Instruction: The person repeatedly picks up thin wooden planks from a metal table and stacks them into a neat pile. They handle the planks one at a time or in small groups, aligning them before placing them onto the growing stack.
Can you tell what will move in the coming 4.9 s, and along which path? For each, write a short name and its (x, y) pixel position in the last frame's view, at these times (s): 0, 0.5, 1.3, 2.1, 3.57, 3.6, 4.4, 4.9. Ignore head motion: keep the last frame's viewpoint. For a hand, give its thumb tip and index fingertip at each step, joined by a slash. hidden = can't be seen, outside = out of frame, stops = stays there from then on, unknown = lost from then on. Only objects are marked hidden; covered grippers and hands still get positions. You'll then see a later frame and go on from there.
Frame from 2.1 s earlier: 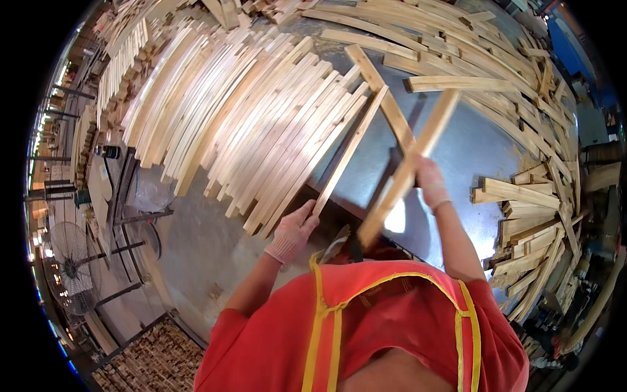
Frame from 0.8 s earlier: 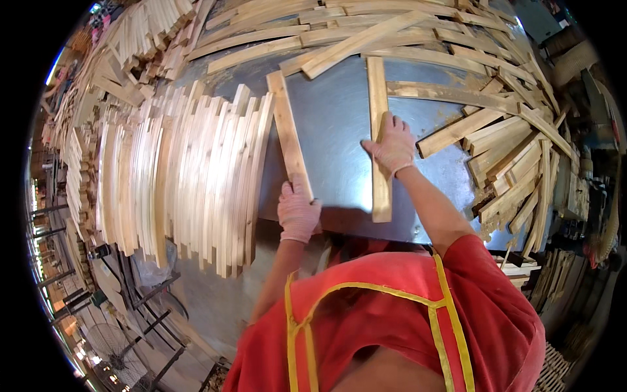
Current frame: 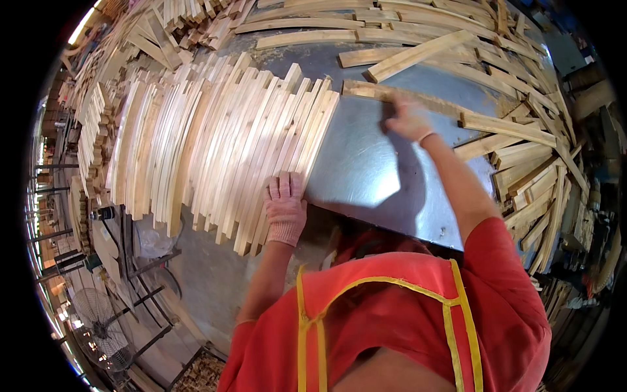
flat tan wooden plank: (313, 152) (293, 163) hidden hidden hidden hidden hidden hidden
long tan wooden plank: (411, 100) (408, 149) (303, 170) hidden hidden hidden hidden hidden
yellowish wooden plank: (492, 143) (492, 143) (492, 143) (411, 168) (325, 160) (325, 160) hidden hidden
left hand: (303, 200)/(296, 172) (292, 175)/(291, 162) (289, 173)/(289, 151) (314, 183)/(299, 159) (303, 178)/(290, 160) (302, 173)/(290, 158) (353, 187)/(339, 178) (330, 206)/(334, 185)
right hand: (388, 124)/(390, 107) (401, 154)/(411, 144) (321, 195)/(316, 178) (400, 185)/(387, 156) (328, 71)/(321, 65) (334, 79)/(329, 71) (375, 143)/(380, 139) (357, 154)/(372, 135)

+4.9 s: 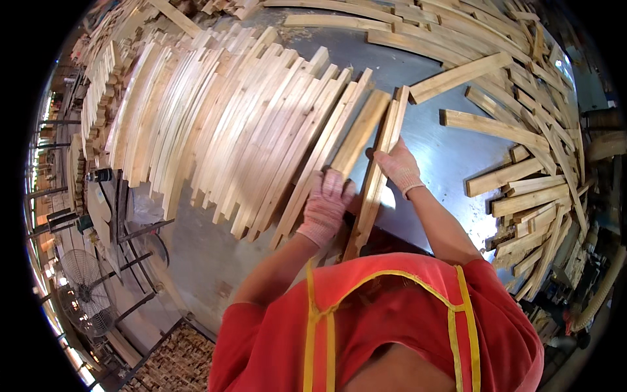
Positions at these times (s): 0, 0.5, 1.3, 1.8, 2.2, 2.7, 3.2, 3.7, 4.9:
wide pale wooden plank: (460, 76) (460, 76) (460, 76) (460, 76) (460, 76) (460, 76) (460, 76) (460, 76) (355, 146)
short knotty wooden plank: (493, 128) (493, 128) (453, 137) (420, 141) (325, 138) (325, 138) hidden hidden hidden
tan wooden plank: hidden hidden hidden hidden (573, 191) (531, 136) (509, 153) (345, 145) hidden
left hand: (338, 201)/(346, 180) (203, 157)/(203, 140) (277, 115)/(275, 112) (239, 151)/(227, 131) (315, 185)/(318, 157) (310, 189)/(314, 163) (318, 182)/(323, 162) (331, 190)/(327, 156) (330, 193)/(326, 160)
right hand: (375, 153)/(393, 136) (354, 128)/(356, 118) (453, 152)/(457, 124) (415, 131)/(413, 135) (403, 137)/(406, 135) (531, 147)/(530, 137) (506, 147)/(516, 134) (349, 172)/(355, 164) (353, 182)/(358, 173)

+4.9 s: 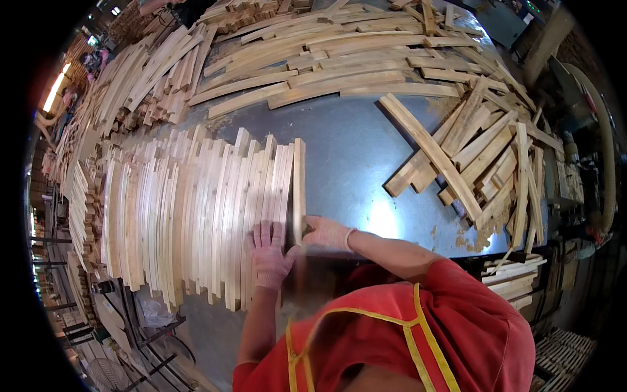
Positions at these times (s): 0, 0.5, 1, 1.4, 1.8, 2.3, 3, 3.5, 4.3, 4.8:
long light wooden plank: (433, 155) (406, 184) (410, 208) (343, 211) (297, 211) (297, 211) hidden hidden hidden hidden
bark-marked wooden plank: hidden hidden hidden (536, 137) (536, 137) (472, 112) (377, 110) (349, 230) hidden hidden
bundle of pale planks: hidden hidden hidden hidden hidden hidden hidden (277, 247) (325, 222) (327, 192)
left hand: (294, 248)/(278, 223) (294, 248)/(279, 220) (295, 249)/(280, 220) (295, 244)/(280, 219) (300, 248)/(283, 222) (300, 254)/(288, 229) (307, 245)/(292, 224) (258, 305)/(234, 301) (293, 290)/(286, 282) (318, 192)/(286, 188)
right hand: (308, 231)/(311, 222) (398, 184)/(411, 172) (372, 202)/(378, 180) (339, 227)/(352, 207) (348, 181)/(346, 174) (449, 109)/(448, 96) (427, 139)/(413, 103) (357, 208)/(360, 200) (340, 185)/(349, 170) (353, 168)/(353, 161)

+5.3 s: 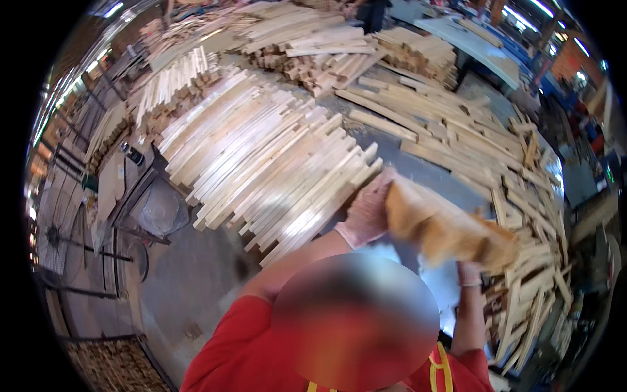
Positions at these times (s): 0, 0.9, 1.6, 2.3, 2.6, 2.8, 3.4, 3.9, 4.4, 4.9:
bundle of pale planks: (446, 225) (372, 237) (374, 230) hidden hidden hidden hidden hidden hidden hidden
wide bundle of aligned planks: hidden (333, 213) (333, 213) (338, 224) (364, 234) (370, 239) (392, 178) (333, 47) (333, 34) (333, 34)
left hand: (401, 215)/(393, 172) (355, 261)/(357, 242) (355, 197)/(345, 191) (249, 237)/(262, 237) (293, 251)/(294, 240) (326, 258)/(320, 238) (347, 217)/(333, 181) (308, 51)/(303, 49) (296, 57)/(289, 47) (404, 193)/(424, 177)
right hand: (466, 236)/(478, 218) (399, 235)/(404, 224) (414, 240)/(420, 233) (360, 259)/(388, 252) (398, 254)/(416, 250) (406, 251)/(414, 255) (426, 204)/(429, 198) (368, 42)/(370, 40) (383, 91)/(381, 94) (495, 316)/(504, 319)

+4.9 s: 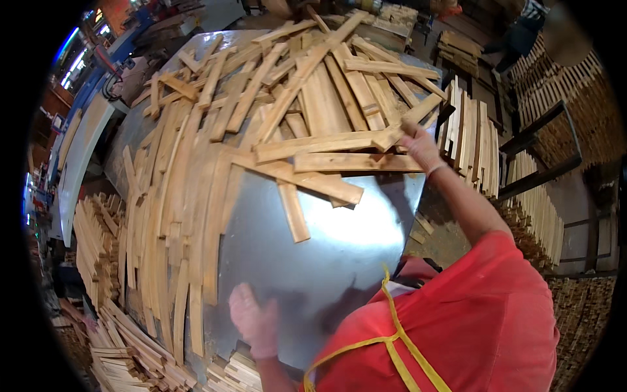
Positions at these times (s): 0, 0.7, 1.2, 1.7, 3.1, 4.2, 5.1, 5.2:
pale wooden plank: (292, 206) (288, 204) (293, 244) (286, 229) hidden hidden hidden hidden
long flat wooden plank: (294, 176) (294, 176) (272, 234) (269, 228) hidden hidden hidden hidden
pair of tan planks: (338, 152) (337, 158) (337, 209) (354, 223) hidden hidden hidden hidden
long narrow wooden plank: hidden (289, 91) (289, 91) (289, 91) (289, 91) (295, 150) (282, 348) (282, 348)
left hand: (270, 306)/(242, 286) (308, 232)/(281, 220) (327, 310)/(299, 301) (311, 286)/(277, 276) (300, 341)/(265, 345) (207, 268)/(187, 260) (332, 319)/(296, 319) (332, 307)/(295, 305)
right hand: (394, 142)/(395, 124) (359, 155)/(339, 132) (376, 228)/(360, 190) (395, 251)/(387, 215) (289, 298)/(281, 281) (277, 161)/(280, 154) (309, 293)/(301, 284) (314, 258)/(305, 248)

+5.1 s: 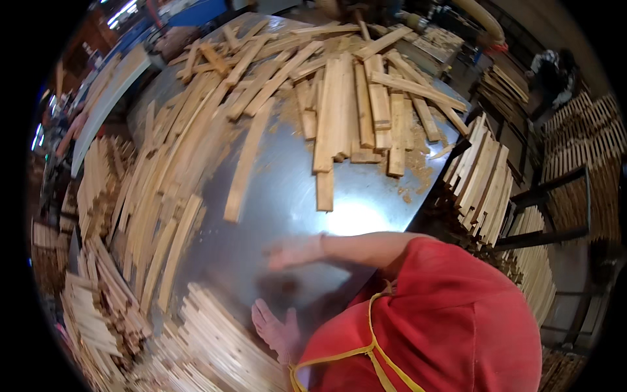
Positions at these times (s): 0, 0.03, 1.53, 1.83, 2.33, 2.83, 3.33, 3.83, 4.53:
small bunch of pale planks: (335, 113) (335, 113) (338, 207) (278, 277) (256, 325) (255, 321) hidden hidden hidden
small bunch of yellowish planks: hidden hidden hidden (345, 205) (345, 205) (328, 202) (313, 240) (261, 299) (261, 299)
short wooden plank: (419, 90) (419, 90) (419, 90) (419, 90) (419, 90) (419, 90) hidden hidden (423, 106)
left hand: (290, 316)/(256, 305) (293, 305)/(258, 292) (352, 252)/(332, 234) (316, 324)/(284, 324) (304, 326)/(272, 327) (353, 269)/(318, 254) (321, 332)/(290, 331) (254, 385)/(246, 387) (324, 254)/(309, 232)
right hand: (271, 284)/(268, 274) (283, 253)/(281, 242) (343, 222)/(354, 188) (313, 293)/(300, 260) (317, 255)/(306, 235) (336, 217)/(340, 201) (337, 269)/(327, 258) (305, 315)/(270, 304) (419, 127)/(418, 113)

